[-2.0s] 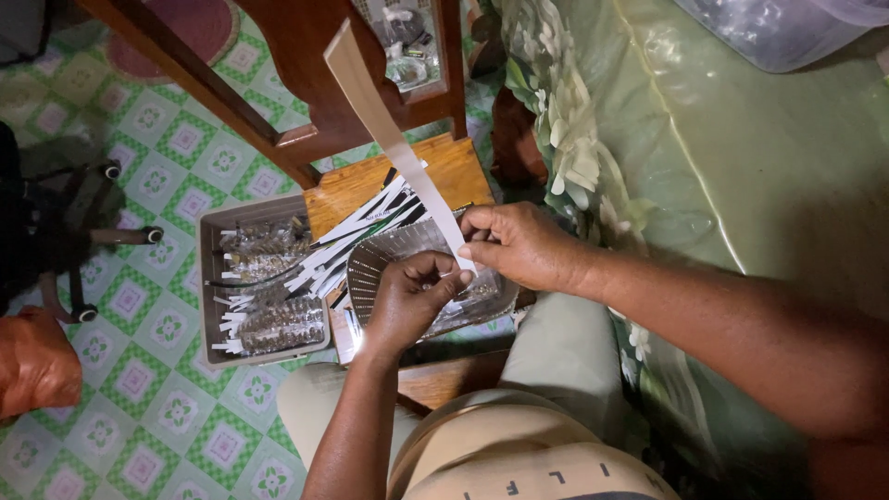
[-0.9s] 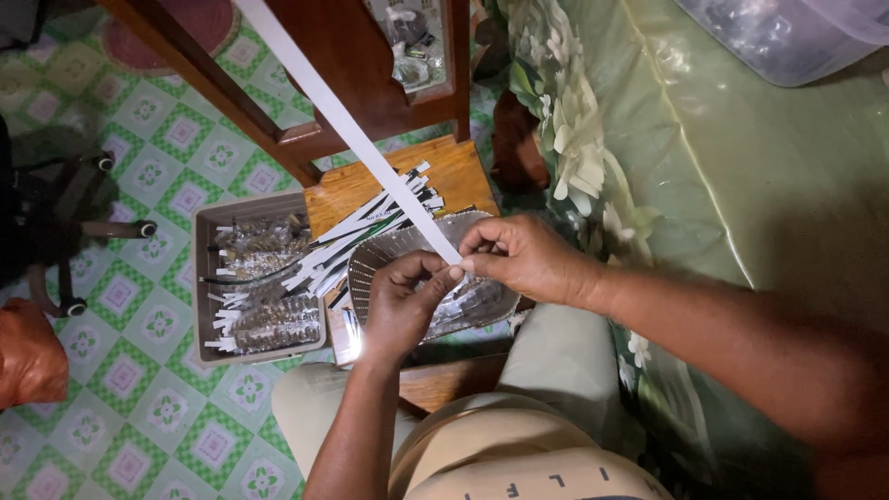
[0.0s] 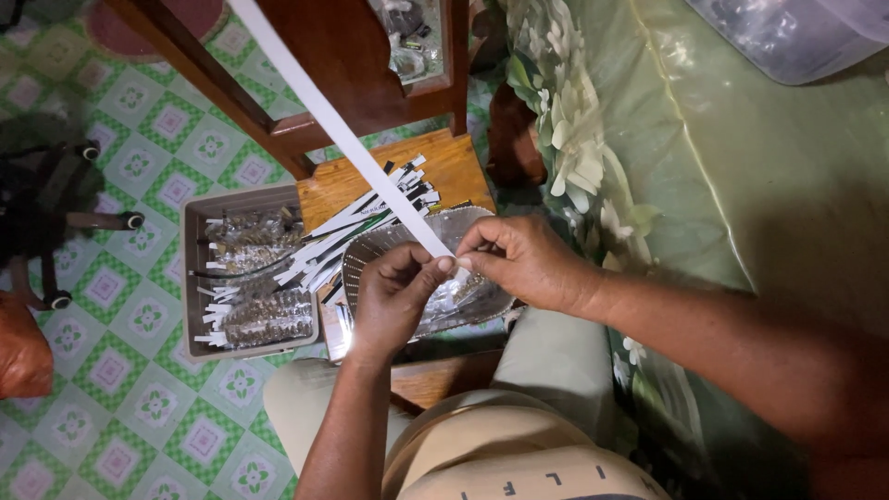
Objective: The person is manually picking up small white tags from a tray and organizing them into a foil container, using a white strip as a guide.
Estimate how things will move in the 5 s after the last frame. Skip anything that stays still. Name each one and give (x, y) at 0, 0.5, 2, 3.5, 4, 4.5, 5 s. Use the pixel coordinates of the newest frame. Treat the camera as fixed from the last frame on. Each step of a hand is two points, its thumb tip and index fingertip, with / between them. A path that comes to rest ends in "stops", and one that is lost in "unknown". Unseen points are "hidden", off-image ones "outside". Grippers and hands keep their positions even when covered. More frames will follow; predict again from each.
long white cardboard strip: (340, 133) (283, 146) (305, 142) (366, 106) (342, 61) (335, 124) (409, 302)
small metal stapler: hidden hidden hidden (327, 292) (439, 260) (454, 241) (462, 219)
small clear plastic packet: (457, 275) (456, 273) (465, 275) (465, 270) (470, 260) (480, 243) hidden
left hand: (455, 261)/(447, 270) (446, 261)/(439, 269) (455, 271)/(441, 266) (337, 304)/(326, 274) (436, 273)/(416, 234) (462, 251)/(444, 216) (481, 236)/(463, 206)
right hand: (460, 258)/(455, 253) (465, 271)/(461, 263) (474, 268)/(468, 262) (473, 257)/(472, 258) (478, 246)/(476, 243) (487, 232)/(490, 231) (497, 218)/(493, 216)

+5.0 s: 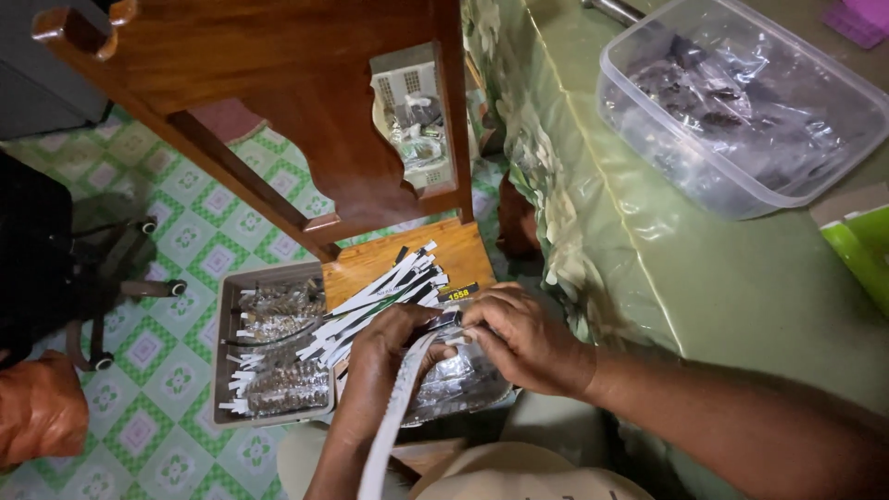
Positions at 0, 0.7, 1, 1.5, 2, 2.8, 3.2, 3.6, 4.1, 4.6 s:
long white cardboard strip: (396, 403) (327, 294) (317, 249) (320, 242) (321, 266) (314, 263) (334, 246) (348, 266) (431, 262) (386, 232)
small metal stapler: (442, 331) (445, 340) (447, 343) (440, 348) (443, 350) (434, 356) (431, 355) (447, 362) (329, 351) (342, 375)
small clear plastic packet: hidden hidden hidden hidden hidden hidden (456, 345) (474, 347) (477, 354) (477, 345)
left hand: (456, 347)/(444, 318) (459, 350)/(453, 329) (459, 353)/(449, 334) (467, 358)/(444, 347) (469, 355)/(452, 344) (456, 356)/(436, 365) (450, 364)/(435, 357) (453, 374)/(447, 342) (346, 361)/(340, 347) (363, 401)/(360, 408)
right hand: (473, 328)/(469, 327) (481, 329)/(474, 333) (480, 329)/(473, 332) (459, 360)/(462, 318) (457, 362)/(465, 333) (448, 361)/(457, 339) (457, 351)/(446, 316) (473, 351)/(459, 319) (485, 354)/(478, 336) (471, 352)/(469, 338)

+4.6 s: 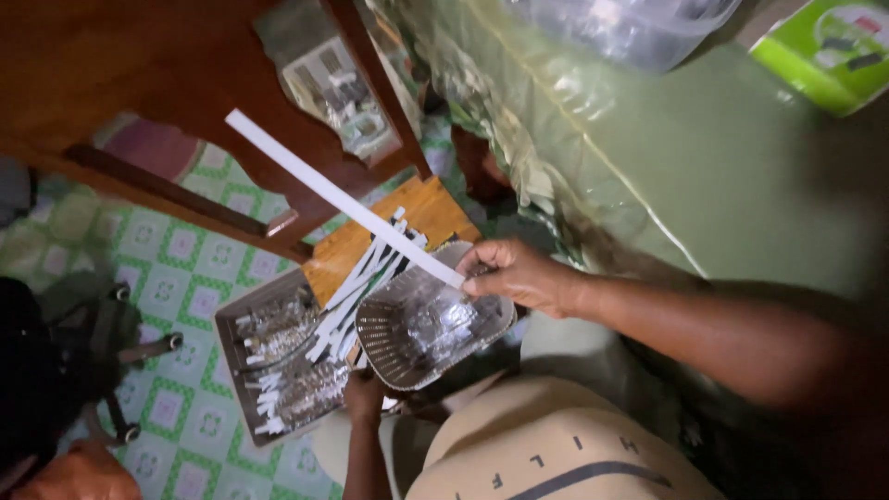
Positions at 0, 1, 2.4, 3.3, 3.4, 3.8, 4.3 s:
long white cardboard strip: (344, 203) (334, 179) (333, 185) (348, 199) (341, 194) (337, 204) (343, 208)
small clear plastic packet: (469, 282) (451, 276) (462, 267) hidden hidden hidden hidden
small clear plastic packet: hidden hidden (416, 291) (447, 290) (448, 289) (457, 281) (460, 277)
left hand: (388, 377)/(387, 385) (364, 328)/(358, 326) (411, 310)/(405, 303) (443, 280)/(376, 236) (446, 280)/(374, 235) stops
right hand: (466, 290)/(460, 279) (458, 274)/(449, 260) (459, 270)/(450, 264) (460, 282)/(446, 268) (459, 282)/(445, 269) (466, 278)/(443, 265) (470, 272)/(447, 268)

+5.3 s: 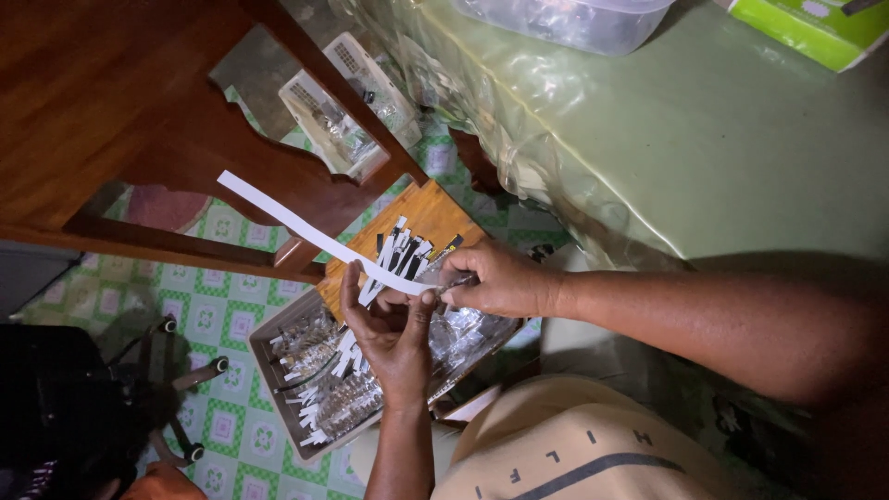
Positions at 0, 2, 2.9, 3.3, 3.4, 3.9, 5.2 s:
long white cardboard strip: (322, 242) hidden hidden (364, 232) (358, 243) (293, 281) (278, 303)
small metal stapler: hidden hidden (361, 394) (302, 402) (307, 407) (359, 368) (404, 323)
small clear plastic packet: (447, 282) hidden hidden hidden hidden (451, 300) (431, 302)
left hand: (431, 294)/(349, 265) (412, 369)/(393, 374) (370, 389)/(364, 396) (321, 401)/(292, 390) (323, 417)/(290, 397) (364, 389)/(349, 350) (408, 330)/(405, 308)

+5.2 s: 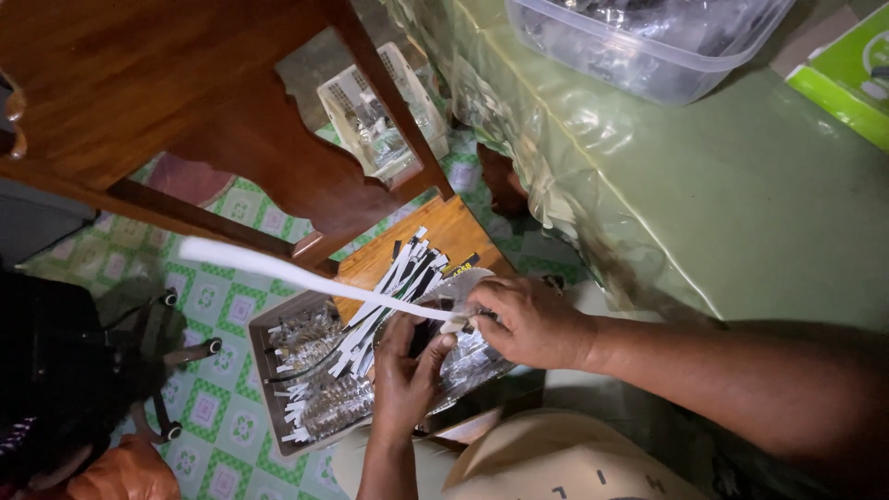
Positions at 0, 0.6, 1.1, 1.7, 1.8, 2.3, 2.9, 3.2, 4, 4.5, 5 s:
long white cardboard strip: (326, 286) (309, 320) (328, 285) (320, 289) (319, 294) (353, 267) (345, 232) (349, 230) (379, 201) (373, 206) (367, 206)
small metal stapler: (444, 325) (450, 319) (450, 324) (453, 332) (453, 332) (445, 323) (336, 379) (379, 396) hidden hidden hidden
small clear plastic packet: (469, 308) (469, 310) (477, 312) (480, 317) (480, 317) (483, 300) (491, 287) (495, 286) (499, 272) stops
left hand: (450, 332)/(446, 310) (455, 326)/(450, 303) (454, 328)/(451, 312) (457, 335)/(453, 322) (458, 334)/(453, 325) (449, 332)/(438, 305) (345, 372)/(337, 387) (391, 393)/(383, 396) (350, 365)/(337, 367) (472, 338)/(460, 329) (464, 333)/(455, 339)
right hand: (477, 317)/(473, 309) (481, 315)/(474, 309) (464, 341)/(469, 303) (464, 337)/(473, 319) (465, 335)/(474, 319) (479, 321)/(456, 291) (476, 308)/(478, 293) (469, 308)/(467, 291) (478, 294)/(477, 280) (478, 290)/(477, 279) (476, 284)/(474, 278)

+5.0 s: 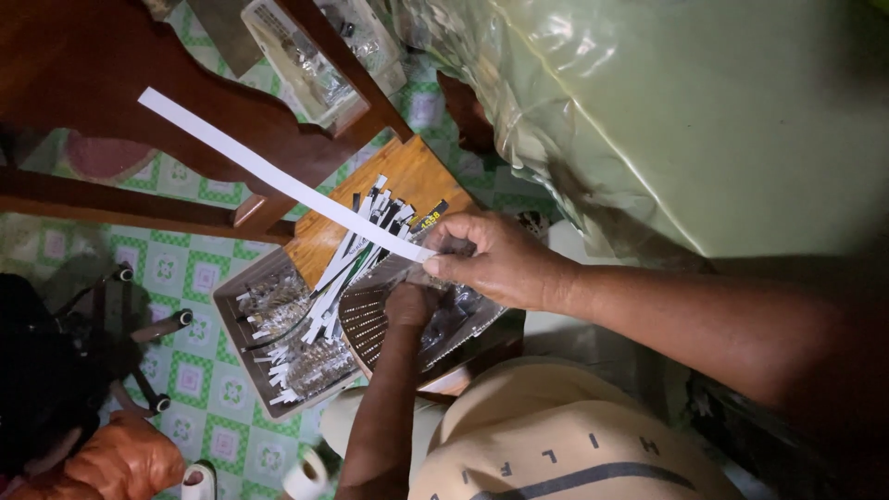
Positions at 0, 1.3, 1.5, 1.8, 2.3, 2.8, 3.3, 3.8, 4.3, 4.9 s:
long white cardboard strip: (282, 182) (309, 181) (300, 177) (287, 178) (302, 202) (307, 197) (244, 227) (220, 242) (230, 239) (243, 243)
small clear plastic packet: hidden (409, 273) (401, 274) (361, 286) (408, 270) (414, 264) (415, 260) (415, 261) (430, 260) (433, 259)
left hand: (433, 293)/(425, 299) (414, 279)/(410, 280) (402, 284)/(399, 285) (344, 294)/(336, 289) (392, 281)/(390, 280) (402, 275)/(379, 264) (406, 274)/(399, 286) (406, 274)/(400, 288) (419, 272)/(416, 287) (423, 274)/(417, 289)
right hand: (429, 261)/(426, 254) (431, 261)/(423, 246) (438, 256)/(426, 243) (439, 259)/(424, 247) (440, 262)/(416, 257) (439, 268)/(413, 259) (443, 266)/(416, 255) (430, 273)/(411, 266) (433, 281)/(431, 262) (440, 271)/(438, 264)

